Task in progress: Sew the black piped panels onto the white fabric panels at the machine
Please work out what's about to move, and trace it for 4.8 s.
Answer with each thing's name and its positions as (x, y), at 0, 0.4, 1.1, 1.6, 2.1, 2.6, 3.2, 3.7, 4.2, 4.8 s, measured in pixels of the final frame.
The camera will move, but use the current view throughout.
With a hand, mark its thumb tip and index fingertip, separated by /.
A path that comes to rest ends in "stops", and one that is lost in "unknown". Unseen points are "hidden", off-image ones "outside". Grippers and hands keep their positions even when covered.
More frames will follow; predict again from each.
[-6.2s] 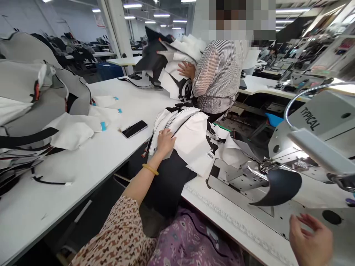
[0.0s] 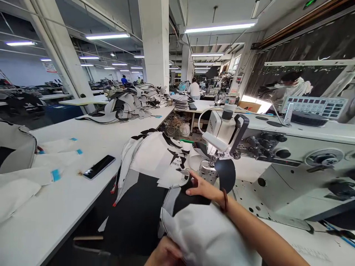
white and black panel with orange piping: (202, 228) (200, 227) (201, 219) (204, 204) (213, 199) (220, 201) (228, 203) (229, 202) (229, 201) (235, 200)
left hand: (176, 252)/(179, 235) (178, 193)/(179, 190) (188, 182)/(184, 187) (195, 164)/(194, 164) (202, 170)/(207, 172) (206, 174)/(211, 171) (210, 176)/(213, 170) (209, 178)/(214, 171) (210, 176)/(216, 170) (212, 179)/(214, 175)
right hand: (187, 194)/(184, 172) (188, 192)/(183, 183) (188, 190)/(187, 185) (200, 172)/(201, 177) (214, 171)/(217, 178) (221, 165)/(224, 174) (219, 161)/(223, 168) (219, 162)/(222, 167) (229, 167)/(233, 166) (236, 187)/(244, 178)

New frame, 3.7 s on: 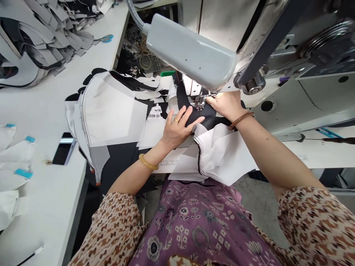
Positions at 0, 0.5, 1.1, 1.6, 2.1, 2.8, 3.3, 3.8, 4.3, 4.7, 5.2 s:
white and black panel with orange piping: (221, 148) (222, 147) (229, 145) (241, 140) (238, 137) (233, 137) (230, 146) (229, 143) (227, 141) (222, 147) (250, 146)
left hand: (195, 126)/(201, 116) (196, 124)/(203, 114) (199, 128)/(201, 121) (196, 123)/(201, 121) (201, 124)/(200, 125) (195, 119)/(202, 117) (201, 118)/(198, 118) (196, 116)/(199, 116) (199, 119)/(193, 124) (200, 120)/(199, 120) (199, 116)/(199, 117)
right hand: (209, 96)/(213, 102) (225, 101)/(230, 97) (232, 128)/(246, 111) (211, 143)/(207, 144) unknown

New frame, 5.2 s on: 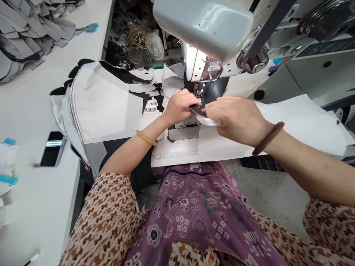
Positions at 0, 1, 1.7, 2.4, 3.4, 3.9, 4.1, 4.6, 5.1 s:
white and black panel with orange piping: (250, 129) (245, 127) (246, 123) (225, 134) (240, 132) (235, 129) (236, 131) (234, 129) (233, 130)
left hand: (198, 105)/(198, 106) (201, 108)/(200, 103) (194, 107)/(200, 104) (202, 113)/(200, 111) (198, 114)/(203, 111) (203, 107)/(198, 103) (204, 104)/(195, 105) (198, 103)/(194, 105) (203, 102)/(198, 102)
right hand: (217, 118)/(213, 123) (228, 107)/(223, 109) (217, 112)/(213, 120) (219, 132)/(221, 126) (221, 125)/(216, 129) (223, 110)/(218, 110) (224, 103)/(221, 102) (223, 102)/(219, 101) (220, 105)/(215, 103)

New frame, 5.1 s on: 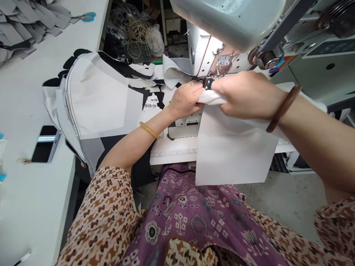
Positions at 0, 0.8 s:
left hand: (206, 99)/(201, 100) (196, 105)/(199, 102)
right hand: (225, 103)/(219, 101) (208, 112)/(201, 114)

